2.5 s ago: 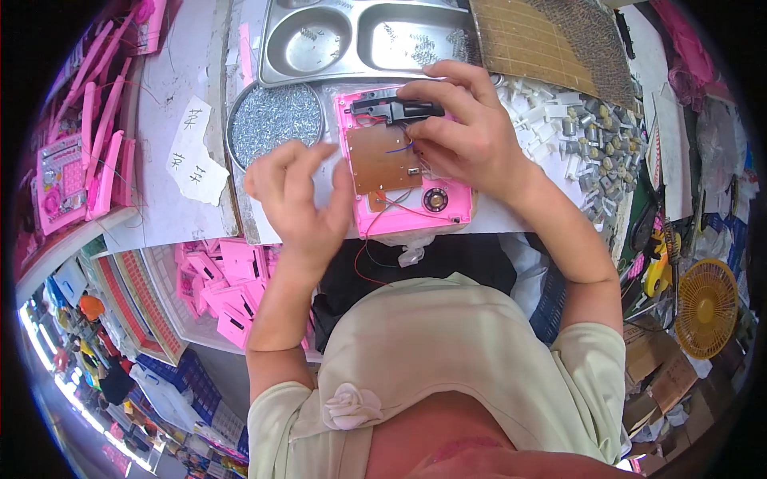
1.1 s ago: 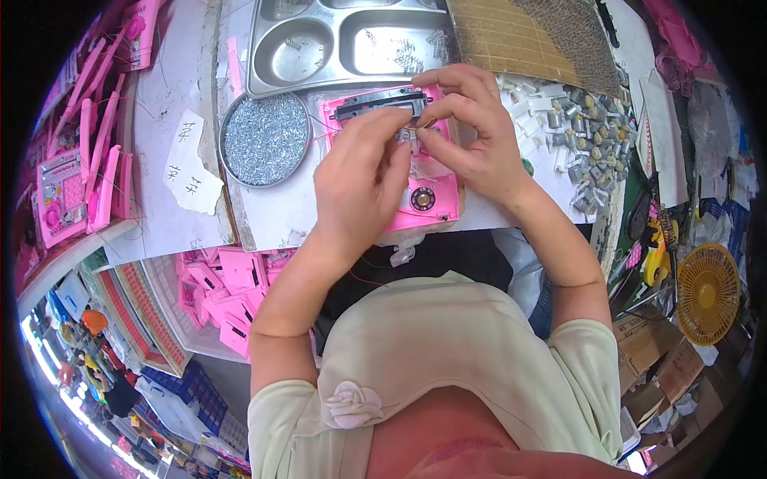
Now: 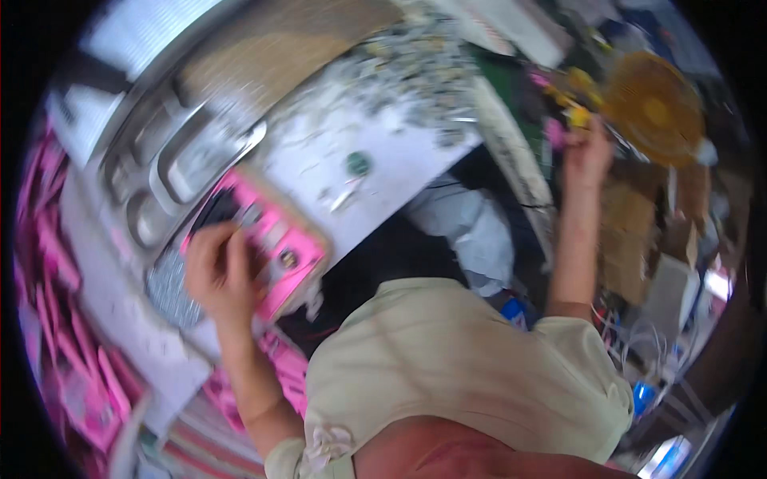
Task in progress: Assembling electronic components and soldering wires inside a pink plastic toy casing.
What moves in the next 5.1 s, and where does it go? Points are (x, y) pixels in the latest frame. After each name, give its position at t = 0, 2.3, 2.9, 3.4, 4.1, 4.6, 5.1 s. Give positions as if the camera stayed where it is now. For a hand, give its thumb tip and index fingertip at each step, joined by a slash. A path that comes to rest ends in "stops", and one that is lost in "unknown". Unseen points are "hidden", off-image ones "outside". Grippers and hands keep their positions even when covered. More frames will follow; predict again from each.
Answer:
black soldering iron: (590, 117) (305, 209) (282, 208) (275, 210) (285, 208) (291, 205) (273, 219)
left hand: (235, 232)/(232, 229) (260, 223)/(251, 222) (258, 219)/(250, 217) (257, 216)/(248, 212) (258, 214)/(249, 212) (260, 216)/(248, 211) (220, 270)/(204, 259)
right hand: (593, 116)/(592, 115) (350, 217)/(350, 191) (331, 216)/(329, 191) (325, 219)/(322, 194) (339, 214)/(338, 190) (343, 213)/(341, 189) (337, 205)/(333, 180)

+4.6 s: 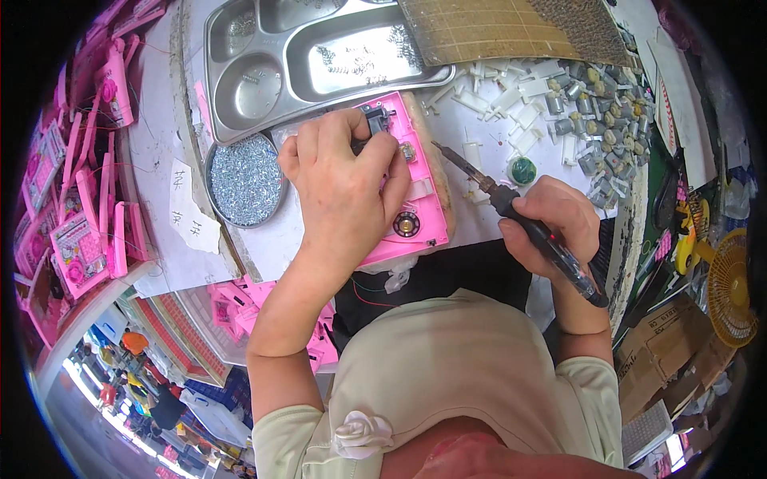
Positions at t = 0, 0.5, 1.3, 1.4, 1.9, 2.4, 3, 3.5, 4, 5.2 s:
black soldering iron: (523, 219) (517, 210) (378, 118) (365, 116) (386, 144) (476, 181) (451, 209) (456, 209) (458, 208) (452, 195)
thin red and blue wires: hidden (321, 166) (335, 144) (337, 146) (346, 155) (354, 154) stops
left hand: (397, 161)/(388, 148) (310, 188)/(300, 168) (345, 156)/(341, 148) (345, 156)/(341, 146) (336, 165)/(331, 159) (349, 163)/(339, 162) (343, 161)/(336, 159) (346, 161)/(336, 163) stops
right hand: (496, 218)/(520, 200) (496, 207)/(522, 188) (354, 143)/(333, 85) (343, 139)/(320, 84) (380, 164)/(354, 123) (447, 190)/(461, 154) (431, 201)/(424, 185) (435, 206)/(434, 189) (439, 204)/(435, 185) (437, 190)/(422, 179)

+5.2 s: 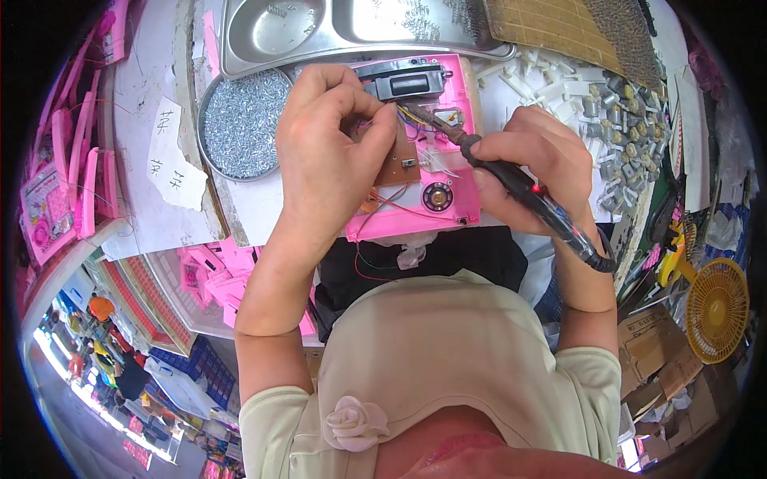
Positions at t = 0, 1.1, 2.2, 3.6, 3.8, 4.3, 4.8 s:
black soldering iron: (503, 174) (570, 212) (538, 163) (556, 246) (571, 248) (573, 244) (557, 242)
thin red and blue wires: (393, 104) (394, 106) (371, 114) stops
left hand: (384, 113)/(373, 112) (386, 111)/(374, 114) (429, 164)/(432, 152) (424, 182)/(427, 173) (420, 184)/(429, 174) (423, 183)/(435, 174) (420, 189)/(436, 177)
right hand: (481, 165)/(479, 150) (537, 191)/(558, 175) (502, 175)/(517, 146) (535, 241)/(536, 218) (547, 237)/(551, 219) (549, 236)/(555, 216) (534, 237)/(537, 222)

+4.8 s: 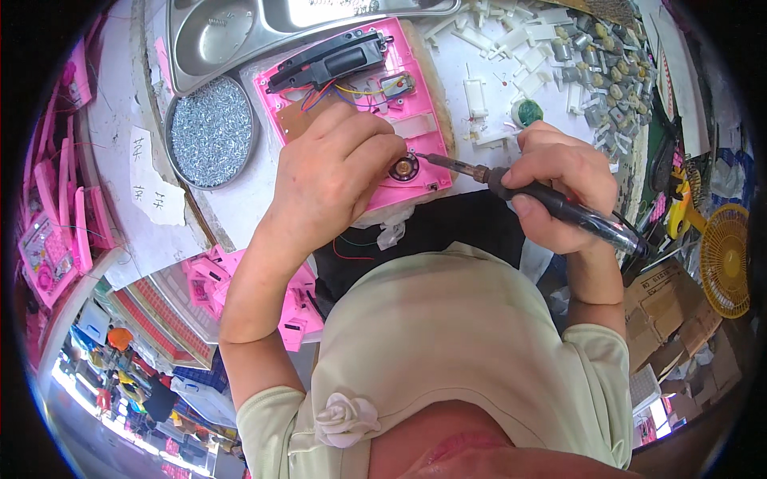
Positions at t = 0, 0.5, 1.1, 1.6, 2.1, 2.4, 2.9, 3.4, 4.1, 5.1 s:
black soldering iron: (530, 194) (522, 192) (622, 207) (707, 281) (700, 204) stops
left hand: (388, 164)/(399, 147) (387, 163)/(397, 147) (382, 157)/(395, 143) (375, 148)/(386, 139) (356, 162)/(365, 142) (375, 164)/(384, 144) (349, 156)/(350, 141) (360, 164)/(359, 148) (373, 156)/(380, 128) (378, 117)/(380, 96)
right hand: (516, 195)/(514, 178) (506, 193)/(498, 177) (611, 203)/(616, 174) (710, 276)/(709, 276) (681, 221)/(674, 193) (505, 163)/(508, 139) (395, 155)/(396, 148) (410, 173)/(426, 168) (409, 89)/(437, 82) (416, 70)/(439, 77)

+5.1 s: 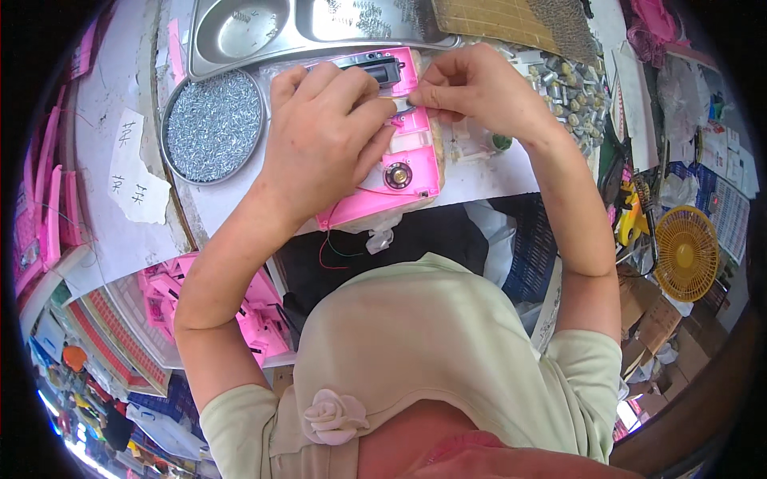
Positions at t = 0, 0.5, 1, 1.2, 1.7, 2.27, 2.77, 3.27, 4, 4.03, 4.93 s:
pink plastic back cover: hidden hidden hidden hidden hidden (461, 15) (556, 65) (391, 78) (362, 131) (360, 132) (364, 143)
left hand: (380, 131)/(386, 112) (381, 104)/(393, 90) (381, 118)/(400, 99) (374, 121)/(395, 99) (393, 90)/(387, 11) (387, 8)/outside (411, 194)/(398, 137) (338, 72)/(307, 19) (334, 169)/(279, 107) (332, 170)/(278, 111) (217, 141)/(212, 141)
right hand: (415, 94)/(431, 102) (475, 88)/(473, 79) unknown

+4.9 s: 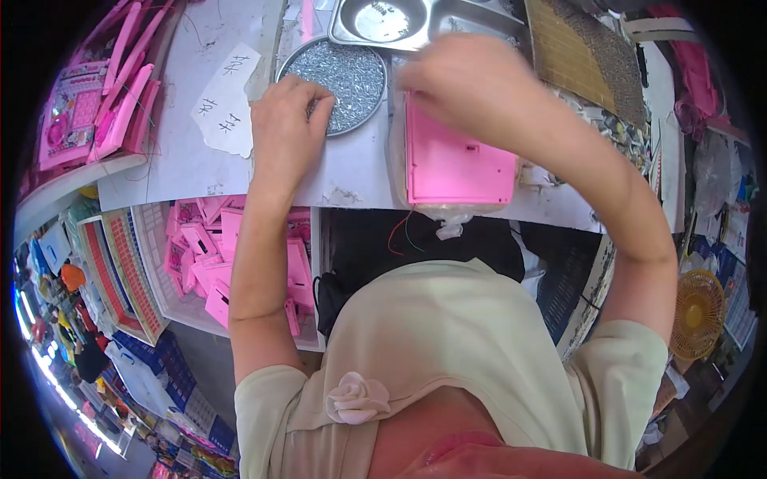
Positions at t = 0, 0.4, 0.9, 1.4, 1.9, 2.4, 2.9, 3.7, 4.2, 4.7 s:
left hand: (331, 102)/(326, 101) (320, 87)/(310, 94) (415, 90)/(398, 90) (466, 112)/(451, 107) (468, 103)/(464, 106) (496, 78)/(485, 70) (494, 63)/(485, 60) (317, 101)/(312, 97) (309, 81)/(300, 86) (339, 92)/(337, 87)
right hand: (436, 101)/(440, 93) (361, 75)/(365, 74) (476, 49)/(478, 44) (498, 122)/(514, 111) (523, 144)/(529, 135) (514, 145)/(521, 136) (512, 148)/(514, 137) (421, 72)/(424, 66) (380, 43)/(387, 38) (505, 77)/(502, 71)

